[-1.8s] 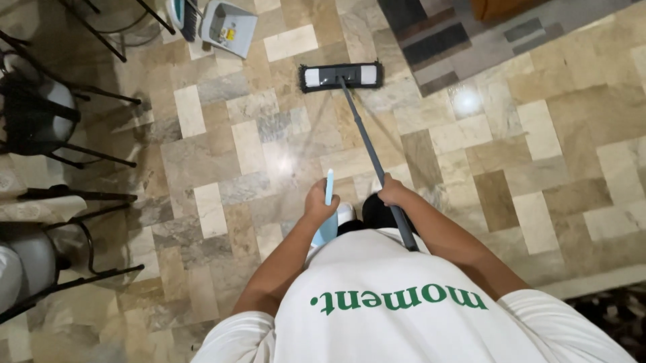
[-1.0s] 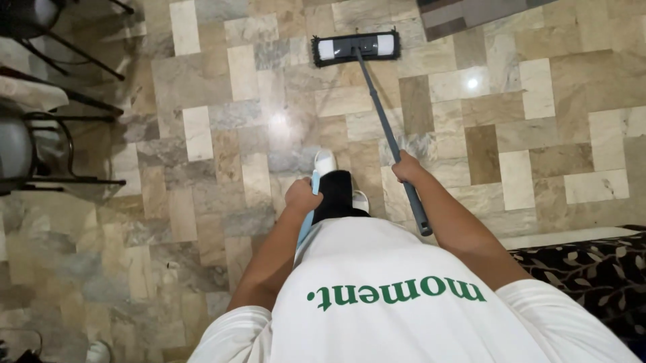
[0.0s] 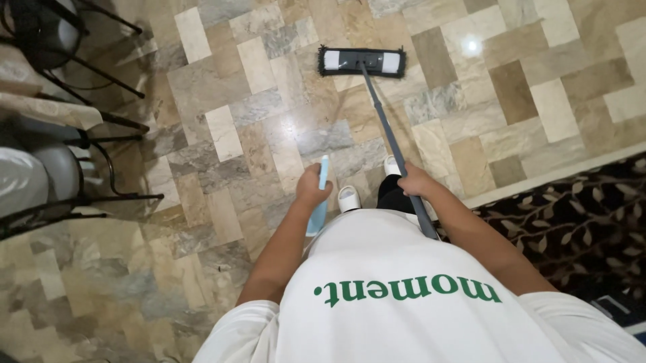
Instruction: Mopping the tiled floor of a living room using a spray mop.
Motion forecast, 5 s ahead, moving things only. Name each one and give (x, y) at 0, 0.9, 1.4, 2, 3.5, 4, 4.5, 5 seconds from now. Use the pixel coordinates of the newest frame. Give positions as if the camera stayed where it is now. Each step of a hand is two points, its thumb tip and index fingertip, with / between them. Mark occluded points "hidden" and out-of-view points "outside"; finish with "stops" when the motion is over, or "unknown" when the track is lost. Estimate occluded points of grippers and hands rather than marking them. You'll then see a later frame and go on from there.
gray flat mop: (378, 105) (373, 63) (360, 9) outside outside outside outside (228, 12)
light blue spray bottle: (320, 201) (328, 153) (320, 103) (253, 34) outside outside (181, 39) (164, 54)
left hand: (327, 183)/(321, 170) (339, 136)/(335, 125) (326, 85)/(319, 71) (261, 20)/(260, 5) outside outside (195, 28)/(202, 17) (179, 49)/(190, 36)
right hand: (399, 182)/(403, 168) (391, 142)/(394, 133) (375, 87)/(380, 80) (314, 17)/(325, 12) outside outside/(260, 1) (244, 54)/(243, 65) (223, 92)/(221, 99)

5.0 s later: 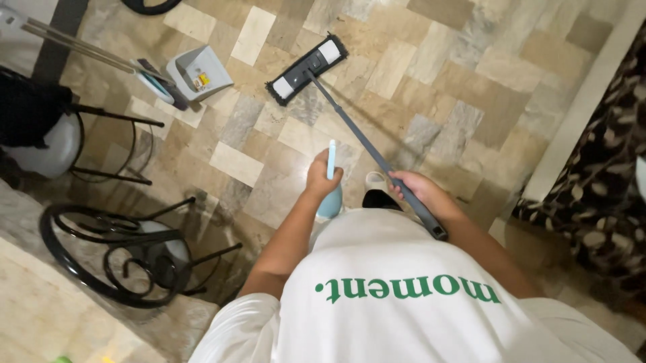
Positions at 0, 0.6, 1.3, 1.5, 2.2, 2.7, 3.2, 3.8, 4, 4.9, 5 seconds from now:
gray flat mop: (338, 109) (348, 150) (343, 107) (337, 67) (326, 10) (312, 45) (307, 21) outside outside (309, 26) (310, 24)
light blue spray bottle: (330, 186) (310, 222) (312, 191) (309, 166) (306, 120) (255, 125) (240, 116) (255, 34) (257, 36) (214, 91) (218, 90)
left hand: (341, 170)/(335, 152) (324, 212)/(323, 192) (323, 181)/(323, 163) (319, 155)/(319, 136) (315, 109)/(313, 88) (265, 122)/(271, 99) (252, 114)/(259, 92) (265, 34)/(267, 8) (269, 34)/(273, 7) (226, 93)/(237, 70) (229, 92)/(242, 71)
right hand: (389, 172)/(391, 179) (385, 236)/(385, 248) (373, 181)/(371, 191) (357, 137)/(355, 147) (349, 74)/(347, 81) (316, 119)/(311, 125) (306, 91)/(300, 99) (323, 9)/(319, 17) (317, 8)/(313, 16) (289, 96)/(283, 104) (291, 95)/(284, 102)

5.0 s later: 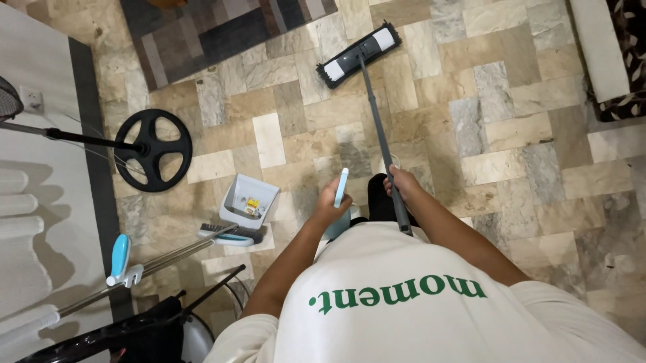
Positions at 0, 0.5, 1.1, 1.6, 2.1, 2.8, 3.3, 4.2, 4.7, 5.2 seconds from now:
gray flat mop: (371, 99) (374, 51) outside outside outside outside outside outside outside outside
light blue spray bottle: (339, 206) (343, 172) (369, 91) (358, 47) outside (385, 52) (403, 74) outside outside outside
left hand: (351, 200)/(347, 176) (354, 166)/(346, 142) (378, 86)/(371, 61) (369, 42)/(356, 21) outside (394, 44)/(380, 23) (413, 62)/(397, 42) outside outside outside
right hand: (393, 164)/(389, 175) (395, 110)/(390, 119) (407, 40)/(405, 48) outside/(400, 9) outside (424, 30)/(423, 42) (457, 46)/(453, 49) outside outside outside

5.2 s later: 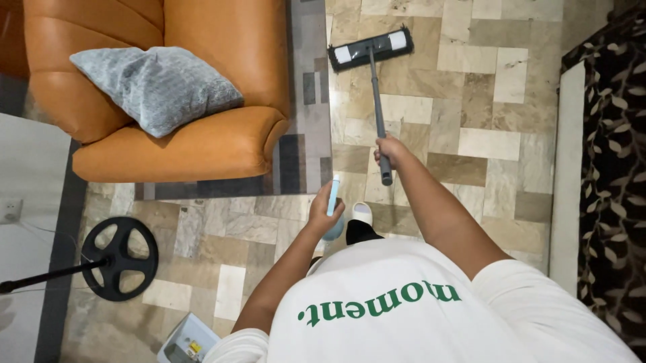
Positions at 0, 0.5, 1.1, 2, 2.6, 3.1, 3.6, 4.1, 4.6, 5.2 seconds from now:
gray flat mop: (374, 81) (392, 94) (421, 204) (470, 328) outside outside outside (488, 342) (486, 280) (481, 287)
light blue spray bottle: (333, 210) (344, 221) (361, 301) outside outside outside outside outside outside (411, 323)
left hand: (343, 205)/(335, 182) (352, 215)/(348, 192) (372, 297)/(371, 272) outside outside outside outside outside (448, 361)/(449, 340) (431, 322)/(435, 303)
right hand: (377, 140)/(379, 136) (406, 163)/(407, 159) (427, 286)/(427, 278) outside outside outside outside outside (479, 352)/(478, 338) outside

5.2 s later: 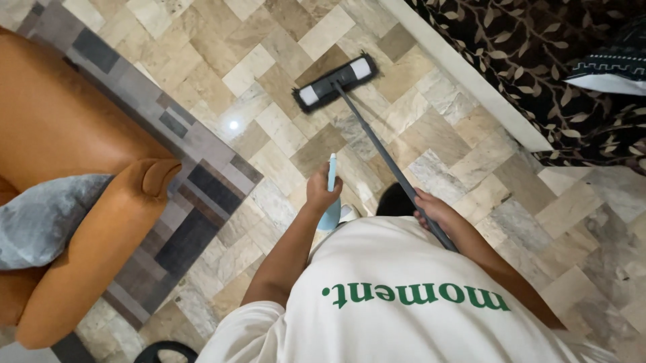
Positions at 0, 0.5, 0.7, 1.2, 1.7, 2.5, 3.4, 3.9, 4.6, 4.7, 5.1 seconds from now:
gray flat mop: (364, 125) (327, 39) (319, 14) outside (340, 8) (413, 110) (507, 180) (475, 134) (463, 120) (471, 126) (503, 168)
light blue spray bottle: (330, 196) (325, 164) (319, 138) (331, 98) (348, 118) (399, 195) (496, 259) (469, 240) (452, 210) (464, 214) (500, 258)
left hand: (339, 181)/(333, 165) (331, 149)/(323, 138) (325, 121)/(314, 109) (333, 82)/(323, 70) (352, 102)/(342, 87) (412, 181)/(404, 161) (510, 248)/(500, 224) (482, 229)/(472, 209) (466, 204)/(468, 182) (479, 209)/(480, 187) (517, 249)/(513, 224)
right hand: (416, 198)/(418, 189) (372, 96)/(371, 92) (360, 56)/(360, 55) (333, 0)/(332, 8) (383, 55)/(380, 60) (460, 180)/(458, 174) (566, 264)/(559, 253) (517, 203)/(512, 197) (486, 196)/(480, 194) (498, 208)/(491, 203) (543, 257)/(536, 249)

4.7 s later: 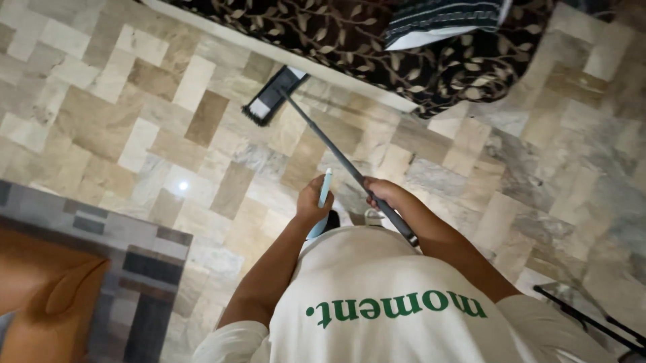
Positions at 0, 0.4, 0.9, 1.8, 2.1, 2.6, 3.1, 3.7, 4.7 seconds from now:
gray flat mop: (310, 122) (352, 147) (339, 136) (376, 126) (388, 130) (404, 156) (438, 190) (453, 196) (389, 108)
light blue spray bottle: (321, 206) (368, 230) (355, 209) (390, 211) (412, 226) (435, 272) (445, 295) (462, 279) (461, 225)
left hand: (330, 196)/(326, 176) (378, 216)/(369, 195) (362, 197)/(353, 179) (393, 199)/(380, 192) (417, 216)/(401, 214) (441, 253)/(425, 245) (452, 281)/(436, 269) (473, 267)/(457, 257) (455, 211)/(437, 211)
right hand: (364, 182)/(362, 179) (416, 209)/(414, 202) (384, 179)/(389, 179) (424, 150)/(419, 144) (432, 151)/(427, 144) (444, 181)/(439, 174) (484, 226)/(477, 217) (507, 237)/(501, 227) (431, 120)/(425, 115)

